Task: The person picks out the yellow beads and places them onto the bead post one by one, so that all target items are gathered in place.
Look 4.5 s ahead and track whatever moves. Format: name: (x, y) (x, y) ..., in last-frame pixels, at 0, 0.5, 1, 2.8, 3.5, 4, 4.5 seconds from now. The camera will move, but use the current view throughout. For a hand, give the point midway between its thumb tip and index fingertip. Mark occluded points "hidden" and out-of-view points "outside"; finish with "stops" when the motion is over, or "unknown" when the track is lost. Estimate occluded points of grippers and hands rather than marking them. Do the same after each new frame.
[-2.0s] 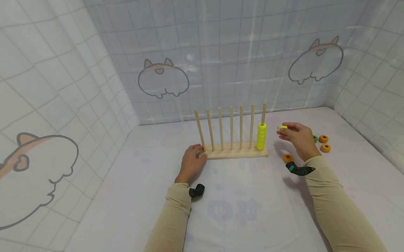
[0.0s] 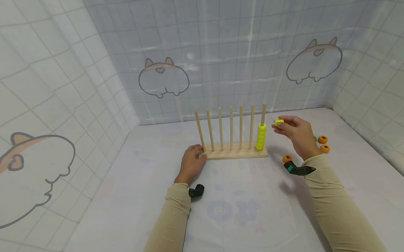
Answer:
yellow bead: (278, 122) (278, 121) (277, 120) (274, 107) (271, 101) (269, 100) (267, 100)
right hand: (273, 121) (272, 121) (271, 120) (269, 104) (266, 97) (263, 97) (261, 97)

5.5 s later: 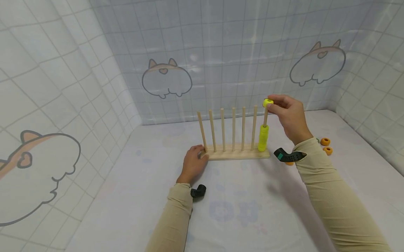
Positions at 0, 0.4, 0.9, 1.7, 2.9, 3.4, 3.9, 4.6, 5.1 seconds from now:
yellow bead: (268, 103) (268, 104) (267, 106) (265, 123) stops
right hand: (263, 101) (262, 102) (263, 102) (266, 105) (276, 121) (286, 123) (291, 125) (292, 126) (293, 130)

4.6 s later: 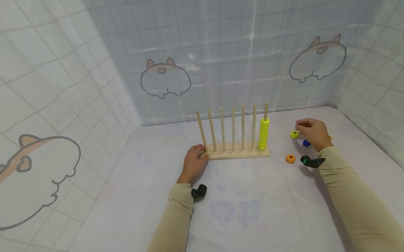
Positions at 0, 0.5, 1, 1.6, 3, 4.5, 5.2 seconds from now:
yellow bead: (294, 135) (294, 135) (294, 135) (294, 135) (291, 126) (287, 124) (286, 124)
right hand: (293, 123) (294, 127) (292, 131) (290, 134) (287, 124) (283, 121) (282, 121)

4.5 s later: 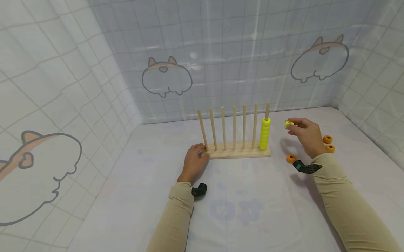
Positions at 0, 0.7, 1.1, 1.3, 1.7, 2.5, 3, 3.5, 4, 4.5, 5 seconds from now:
yellow bead: (288, 124) (288, 125) (287, 123) (287, 124) (286, 123) (284, 122) (283, 121) stops
right hand: (284, 121) (283, 121) (284, 120) (283, 120) (282, 120) (280, 118) (279, 118) (277, 118) stops

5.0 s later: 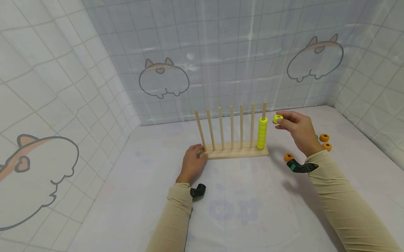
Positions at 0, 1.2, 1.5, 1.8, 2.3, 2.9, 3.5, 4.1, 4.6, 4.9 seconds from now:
yellow bead: (278, 119) (273, 110) (273, 106) (273, 104) (271, 102) (272, 100) (271, 99) stops
right hand: (272, 116) (268, 106) (268, 102) (268, 100) (266, 97) (267, 96) (266, 95) (265, 95) stops

